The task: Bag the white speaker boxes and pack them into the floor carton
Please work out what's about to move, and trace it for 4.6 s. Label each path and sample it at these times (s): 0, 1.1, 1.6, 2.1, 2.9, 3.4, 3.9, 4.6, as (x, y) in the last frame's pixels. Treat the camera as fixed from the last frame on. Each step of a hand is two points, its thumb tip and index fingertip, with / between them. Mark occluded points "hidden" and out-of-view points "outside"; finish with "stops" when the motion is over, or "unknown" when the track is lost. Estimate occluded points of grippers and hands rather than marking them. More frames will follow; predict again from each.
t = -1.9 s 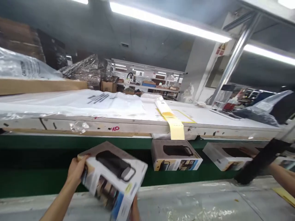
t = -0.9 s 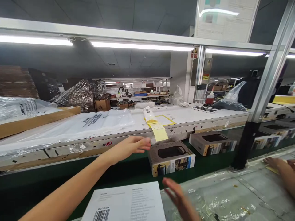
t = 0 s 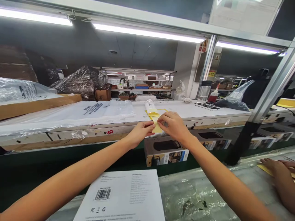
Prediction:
white speaker box: (124, 198) (113, 218) outside (119, 199) (118, 199) (117, 204) stops
left hand: (160, 126)/(160, 126) outside/(93, 195) outside/(91, 181) (39, 114)/(35, 114) (25, 113)/(25, 115) outside unknown
right hand: (158, 121)/(158, 124) (106, 208)/(114, 212) (114, 209)/(112, 200) (119, 176)/(120, 181) (113, 177)/(119, 182) (114, 165)/(118, 169) outside outside

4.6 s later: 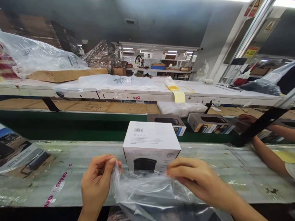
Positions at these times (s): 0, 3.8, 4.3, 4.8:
white speaker box: (151, 147) (157, 151) (162, 155) (129, 161)
left hand: (115, 157)/(111, 160) (137, 169)/(131, 172) unknown

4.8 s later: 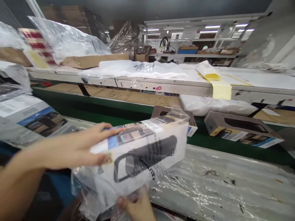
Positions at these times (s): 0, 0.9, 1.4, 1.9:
white speaker box: (141, 157) (127, 133) (111, 140) outside
right hand: (118, 202)/(123, 181) (132, 141)/(124, 129) (141, 148)/(146, 132) (128, 170)/(127, 171)

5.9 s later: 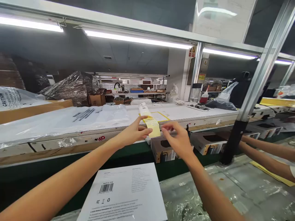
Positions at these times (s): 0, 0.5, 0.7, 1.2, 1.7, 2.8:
white speaker box: (125, 196) (125, 196) (125, 196) (121, 216) (110, 220) (112, 210)
left hand: (152, 129)/(148, 118) (151, 130)/(153, 121) (151, 131)/(151, 119) outside/(109, 186) (86, 219)/(108, 187) (12, 122)/(13, 122)
right hand: (162, 129)/(160, 131) (154, 124)/(154, 126) (155, 127)/(155, 129) (118, 190)/(116, 200) (114, 195)/(116, 200) (117, 189)/(118, 194)

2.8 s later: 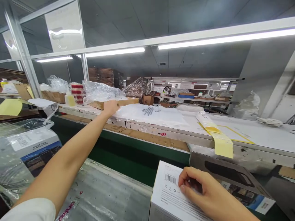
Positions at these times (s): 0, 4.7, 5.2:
white speaker box: (180, 200) hidden outside

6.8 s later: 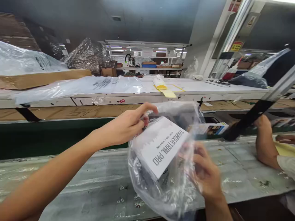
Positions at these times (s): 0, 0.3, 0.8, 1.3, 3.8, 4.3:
white speaker box: (161, 150) (154, 149) (101, 172) hidden hidden hidden
left hand: (146, 122)/(155, 119) (169, 139)/(150, 138) (93, 131)/(58, 130) unknown
right hand: (185, 172)/(178, 161) (166, 151)/(158, 141) (163, 155)/(161, 157) (133, 172)/(133, 172) (156, 138)/(153, 136) unknown

